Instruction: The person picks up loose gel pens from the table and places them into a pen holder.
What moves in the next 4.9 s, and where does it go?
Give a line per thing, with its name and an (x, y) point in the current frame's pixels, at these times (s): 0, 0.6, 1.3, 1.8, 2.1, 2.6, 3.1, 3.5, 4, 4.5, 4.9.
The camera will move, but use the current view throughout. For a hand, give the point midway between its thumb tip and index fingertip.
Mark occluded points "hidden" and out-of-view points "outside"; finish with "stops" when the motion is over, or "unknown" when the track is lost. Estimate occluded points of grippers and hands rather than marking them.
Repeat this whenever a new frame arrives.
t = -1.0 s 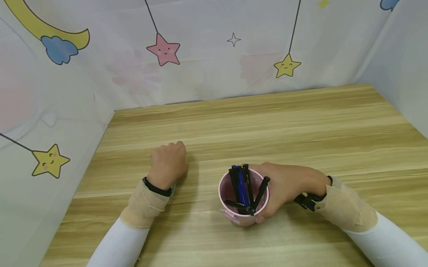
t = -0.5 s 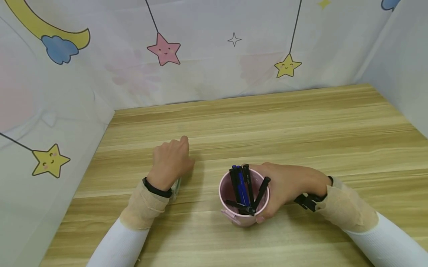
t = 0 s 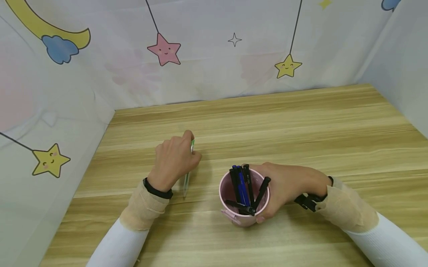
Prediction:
green gel pen: (189, 169) (193, 168) (199, 166) (202, 166) (205, 166) (207, 164) (209, 162) (209, 161) (214, 159) (219, 161) (224, 163)
left hand: (186, 148) (193, 143) (198, 141) (201, 140) (203, 138) (202, 134) (203, 132) (201, 130) (201, 129) (204, 132) (210, 137)

